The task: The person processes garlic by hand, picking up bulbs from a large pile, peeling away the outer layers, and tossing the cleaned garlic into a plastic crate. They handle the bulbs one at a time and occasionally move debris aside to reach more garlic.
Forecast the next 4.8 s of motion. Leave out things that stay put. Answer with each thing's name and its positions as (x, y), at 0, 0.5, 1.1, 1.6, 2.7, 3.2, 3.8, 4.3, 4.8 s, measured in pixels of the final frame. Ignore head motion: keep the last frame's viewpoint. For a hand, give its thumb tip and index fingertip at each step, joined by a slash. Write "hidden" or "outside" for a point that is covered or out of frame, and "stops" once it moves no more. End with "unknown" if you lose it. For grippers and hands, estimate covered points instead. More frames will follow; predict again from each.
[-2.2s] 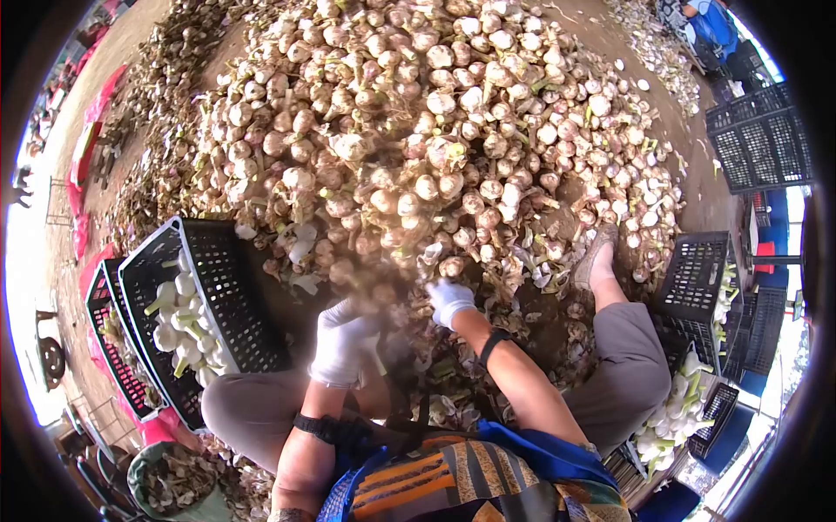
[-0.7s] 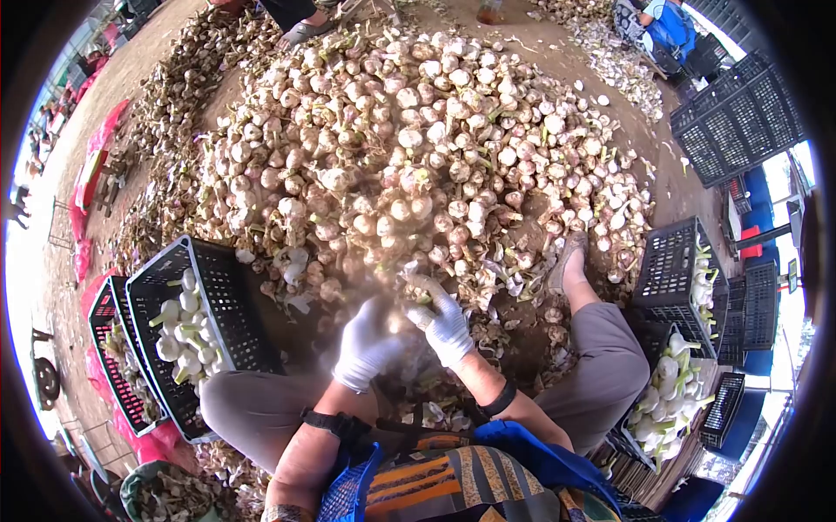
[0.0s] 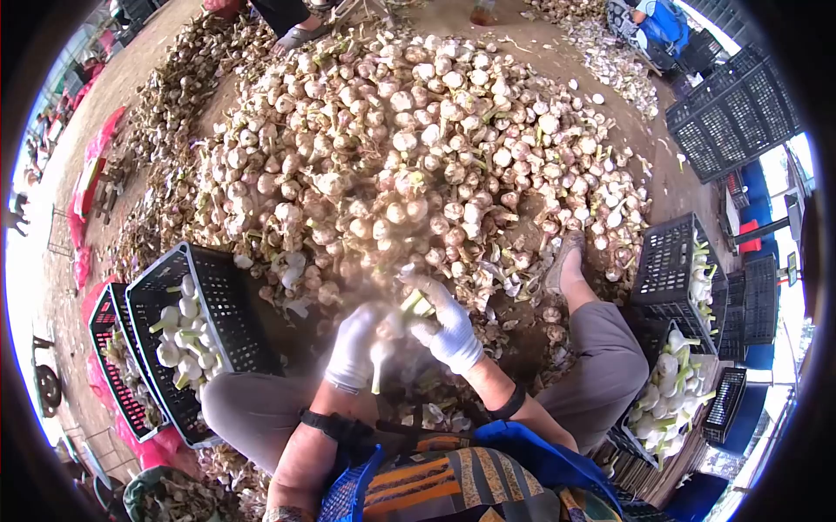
garlic bulb with green stalk: (395, 324) (394, 336) (413, 322) (442, 298) (472, 336) (738, 286) hidden hidden hidden
left hand: (374, 312)/(388, 306) (389, 323)/(405, 323) (391, 311)/(390, 301) (428, 363)/(436, 349) (416, 276)/(440, 275) (474, 314)/(477, 314) (426, 325)/(427, 315) (393, 335)/(395, 330) (387, 338)/(389, 330)
right hand: (407, 316)/(411, 285) (420, 322)/(410, 310) (442, 308)/(432, 288) (463, 280)/(459, 272) (452, 347)/(431, 313) (699, 294)/(697, 278) (436, 306)/(413, 291) (396, 322)/(376, 319) (390, 323)/(366, 325)

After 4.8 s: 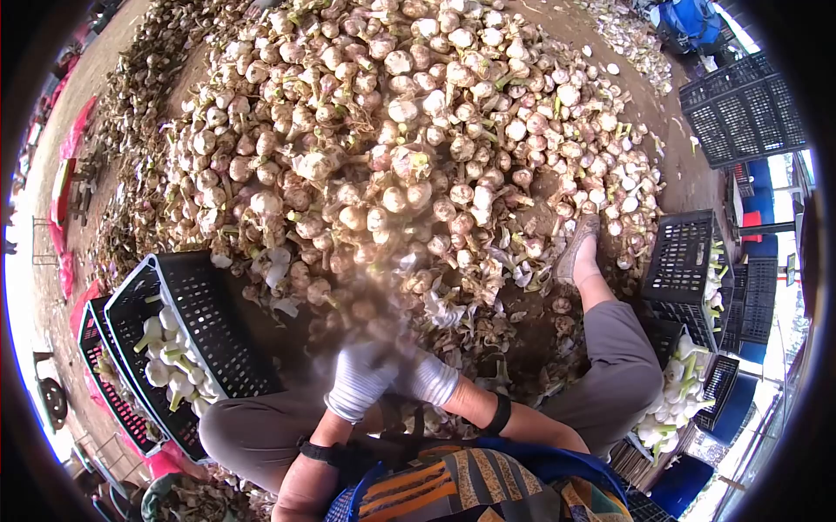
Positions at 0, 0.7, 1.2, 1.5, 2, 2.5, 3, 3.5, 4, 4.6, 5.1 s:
garlic bulb with green stalk: hidden (421, 280) (411, 344) (405, 351) (412, 339) (402, 342) (405, 347) (397, 343) (393, 383) (191, 392) hidden
left hand: (391, 360)/(392, 349) (395, 353)/(391, 331) (423, 365)/(409, 321) (425, 368)/(407, 331) (411, 365)/(417, 344) (414, 362)/(393, 327) (403, 363)/(411, 342) (408, 362)/(392, 320) (352, 362)/(366, 359) (174, 395)/(177, 385) (167, 411)/(180, 382)
right hand: (393, 343)/(365, 340) (417, 299)/(435, 271) (433, 349)/(417, 327) (464, 322)/(468, 295) (426, 326)/(426, 301) (427, 320)/(421, 311) (422, 323)/(419, 314) (423, 345)/(418, 312) (409, 385)/(393, 360) (385, 371)/(354, 334) (439, 296)/(434, 286)

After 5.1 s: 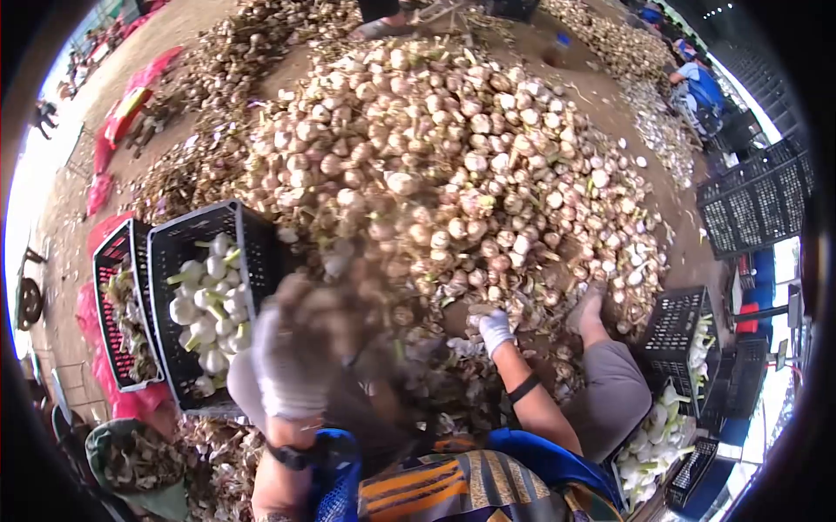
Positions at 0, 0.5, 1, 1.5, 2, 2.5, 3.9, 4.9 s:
garlic bulb with green stalk: hidden hidden (427, 300) (455, 319) (456, 321) (451, 322) (494, 293) (467, 304)
left hand: (267, 304)/(299, 281) (385, 281)/(390, 271) (428, 306)/(413, 275) (472, 339)/(455, 282) (455, 309)/(447, 284) (446, 309)/(447, 300) (435, 365)/(439, 352) (457, 334)/(444, 314)
right hand: (472, 316)/(469, 308) (427, 299)/(426, 284) (442, 316)/(445, 293) (467, 314)/(461, 303) (477, 319)/(477, 296) (474, 319)/(465, 304) (518, 294)/(513, 290) (496, 301)/(481, 291)

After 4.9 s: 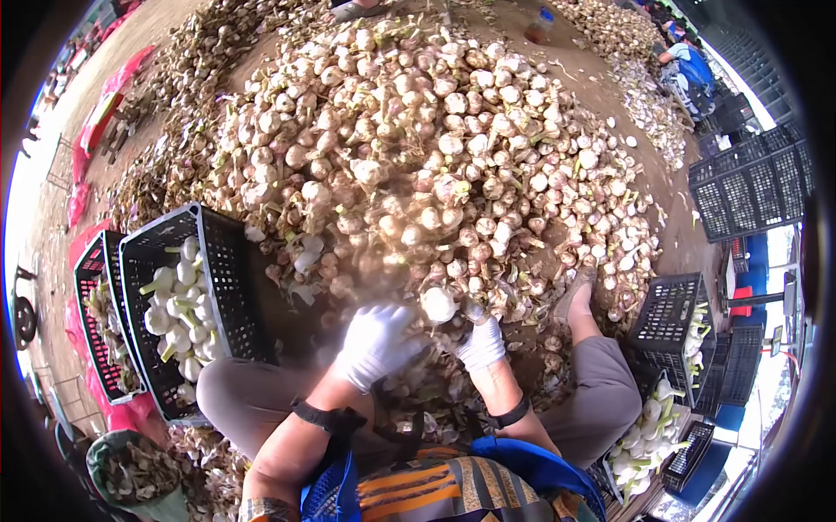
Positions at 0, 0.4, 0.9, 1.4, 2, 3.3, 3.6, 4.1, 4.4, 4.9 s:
garlic bulb with green stalk: (439, 304) (441, 316) (439, 309) (416, 320) (399, 314) hidden hidden hidden hidden hidden
garlic bulb with green stalk: hidden hidden hidden hidden hidden (396, 302) (399, 312) (387, 309) (388, 300) (389, 324)
left hand: (427, 340)/(412, 317) (403, 322)/(406, 296) (406, 328)/(413, 331) (401, 307)/(404, 327) (389, 305)/(384, 321) (405, 319)/(391, 280) (411, 335)/(399, 294) (386, 310)/(385, 290) (402, 320)/(383, 275) (369, 299)/(382, 297)
right hand: (471, 301)/(454, 289) (458, 311)/(448, 296) (484, 306)/(456, 292) (449, 318)/(446, 309) (432, 319)/(429, 310) (420, 288)/(416, 279) (413, 296)/(413, 280) (416, 312)/(419, 272) (418, 297)/(425, 268) (412, 333)/(397, 298)

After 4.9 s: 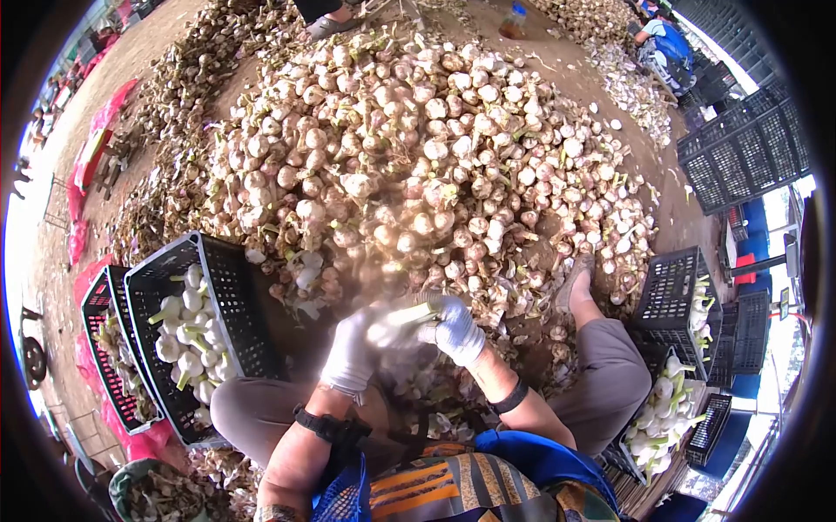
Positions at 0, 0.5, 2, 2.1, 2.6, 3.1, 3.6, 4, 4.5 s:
garlic bulb with green stalk: (391, 329) (391, 308) (413, 309) (421, 306) (404, 310) (407, 315) (390, 321) (414, 299) hidden
left hand: (369, 307)/(381, 304) (390, 311)/(385, 292) (382, 328)/(393, 322) (368, 322)/(379, 318) (398, 327)/(396, 321) (405, 321)/(399, 315) (354, 308)/(353, 309) (384, 345)/(377, 330) (369, 331)/(367, 319)
right hand: (413, 335)/(395, 303) (432, 311)/(425, 305) (436, 305)/(428, 305) (438, 304)/(430, 302) (435, 301)/(429, 300) (435, 304)/(428, 301) (411, 329)/(407, 326) (443, 302)/(427, 298) (409, 305)/(402, 295)

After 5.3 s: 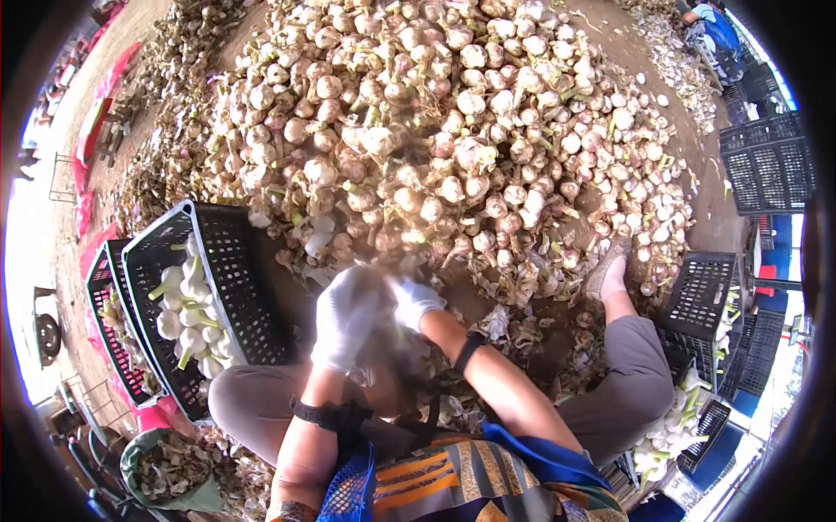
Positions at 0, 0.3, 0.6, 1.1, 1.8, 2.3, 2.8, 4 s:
garlic bulb with green stalk: hidden (417, 293) (394, 292) (422, 313) (397, 315) (408, 307) (394, 291) (429, 308)
left hand: (377, 293)/(377, 282) (391, 298)/(392, 283) (414, 311)/(399, 267) (435, 340)/(422, 290) (400, 309)/(407, 277) (417, 314)/(410, 282) (371, 283)/(387, 276) (410, 303)/(415, 290)
right hand: (403, 306)/(391, 276) (414, 301)/(417, 264) (427, 311)/(414, 264) (435, 294)/(434, 269) (435, 322)/(420, 296) (433, 324)/(425, 292) (479, 292)/(470, 269) (456, 310)/(452, 294)

